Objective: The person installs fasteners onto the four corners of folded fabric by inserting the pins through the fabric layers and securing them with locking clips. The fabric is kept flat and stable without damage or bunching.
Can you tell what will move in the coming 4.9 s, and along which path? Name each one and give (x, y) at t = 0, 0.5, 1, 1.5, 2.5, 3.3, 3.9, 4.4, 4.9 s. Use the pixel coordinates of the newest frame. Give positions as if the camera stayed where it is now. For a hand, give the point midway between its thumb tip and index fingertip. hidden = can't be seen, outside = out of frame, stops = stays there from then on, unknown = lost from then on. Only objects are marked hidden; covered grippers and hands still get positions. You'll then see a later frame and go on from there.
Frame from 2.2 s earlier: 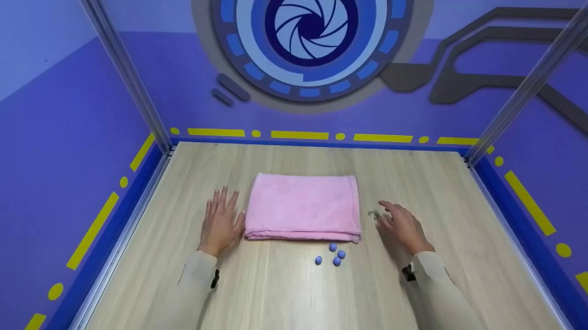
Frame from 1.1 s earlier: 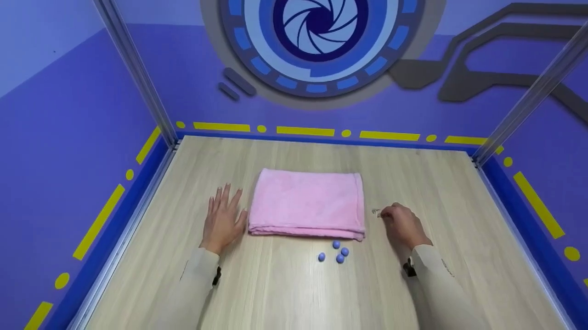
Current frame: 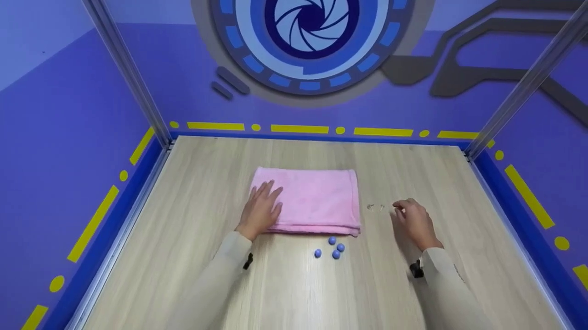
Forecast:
small fastener pin: (392, 206) (398, 209) (401, 214) (400, 215) (389, 210) (377, 206) (357, 196) (345, 193) (339, 193)
left hand: (284, 199) (323, 207) (351, 231) (354, 238) (352, 217) (340, 206) (337, 202) stops
right hand: (398, 212) (402, 215) (406, 219) (405, 220) (392, 216) (382, 209) (363, 201) (350, 198) (343, 188)

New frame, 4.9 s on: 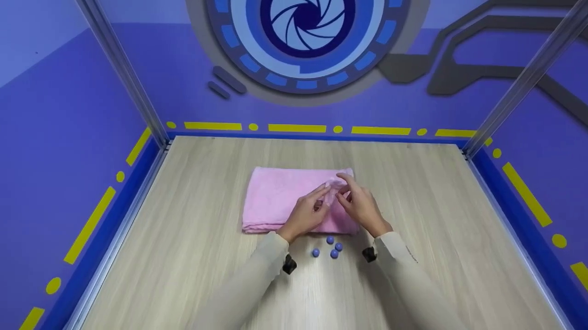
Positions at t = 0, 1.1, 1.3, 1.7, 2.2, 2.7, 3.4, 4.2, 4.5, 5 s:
left hand: (333, 198) (334, 198) (334, 199) (334, 200) (334, 200) (335, 201) (324, 211) (325, 253) stops
right hand: (340, 188) (337, 191) (336, 192) (336, 192) (335, 195) (335, 196) (336, 200) stops

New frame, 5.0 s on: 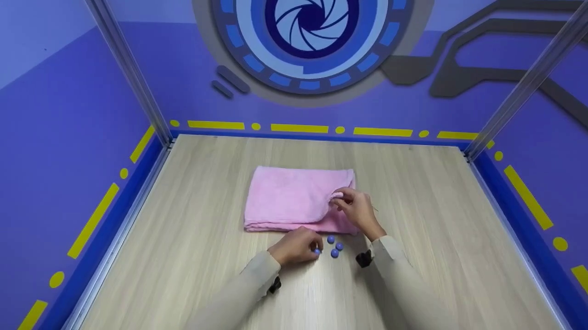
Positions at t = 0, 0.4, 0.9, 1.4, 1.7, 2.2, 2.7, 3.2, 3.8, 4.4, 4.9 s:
round blue locking clip: (317, 251) (319, 234) (313, 214) (314, 203) (314, 203) (317, 203) (320, 202) (321, 202) (324, 198) stops
left hand: (322, 255) (325, 238) (319, 218) (319, 206) (320, 205) (321, 202) (323, 199) stops

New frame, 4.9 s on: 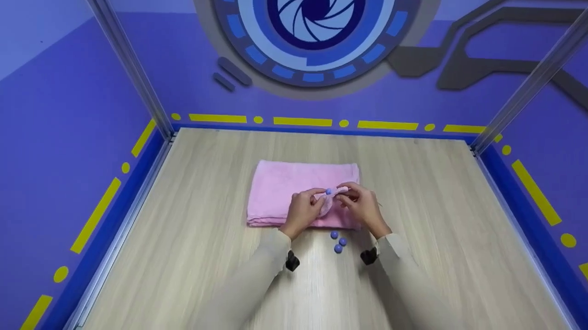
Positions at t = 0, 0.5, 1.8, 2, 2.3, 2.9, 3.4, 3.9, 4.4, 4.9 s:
round blue locking clip: (329, 192) (329, 191) (332, 193) (331, 192) (332, 193) (332, 193) (332, 190) (326, 178) hidden hidden
left hand: (330, 197) (330, 196) (332, 197) (331, 197) (331, 199) (338, 210) (335, 206) (328, 196) (312, 179) (297, 180)
right hand: (340, 196) (340, 196) (340, 198) (340, 198) (340, 198) (342, 197) (342, 197) (349, 196) (353, 198) (352, 201)

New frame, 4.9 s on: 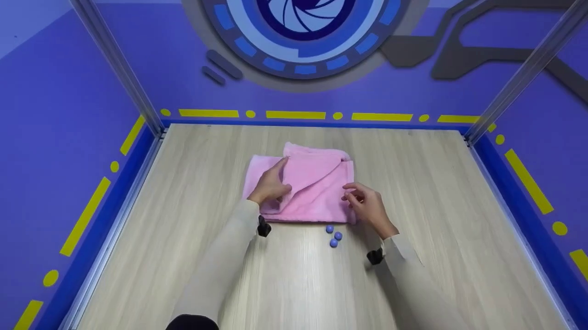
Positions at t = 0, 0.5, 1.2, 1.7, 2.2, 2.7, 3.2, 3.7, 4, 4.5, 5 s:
small fastener pin: hidden hidden hidden hidden hidden hidden hidden (370, 193) (380, 191) (385, 192) (386, 195)
left hand: (291, 175) (288, 181) (285, 181) (270, 189) (266, 198) (266, 204) (266, 205) (268, 204) (281, 203) (314, 208) (343, 220)
right hand: (347, 194) (349, 196) (360, 196) (374, 196) (374, 196) (373, 197) (374, 197) (376, 196) (384, 196) (390, 195) (392, 197)

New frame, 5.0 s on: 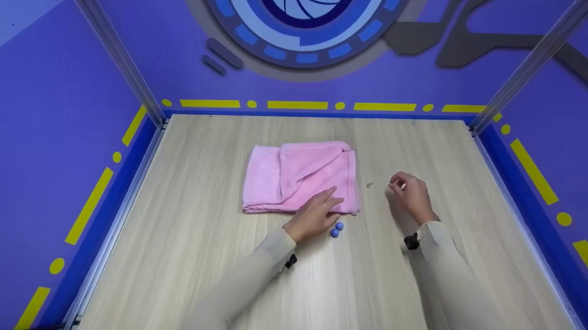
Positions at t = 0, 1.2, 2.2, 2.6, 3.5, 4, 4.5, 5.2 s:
small fastener pin: (388, 185) (390, 187) (382, 189) (373, 191) (352, 188) (347, 186) (345, 186) hidden
left hand: (344, 210) (353, 225) (356, 206) (352, 199) (345, 187) stops
right hand: (393, 188) (396, 190) (388, 195) (380, 197) (358, 190) (353, 184) (350, 184) (348, 185)

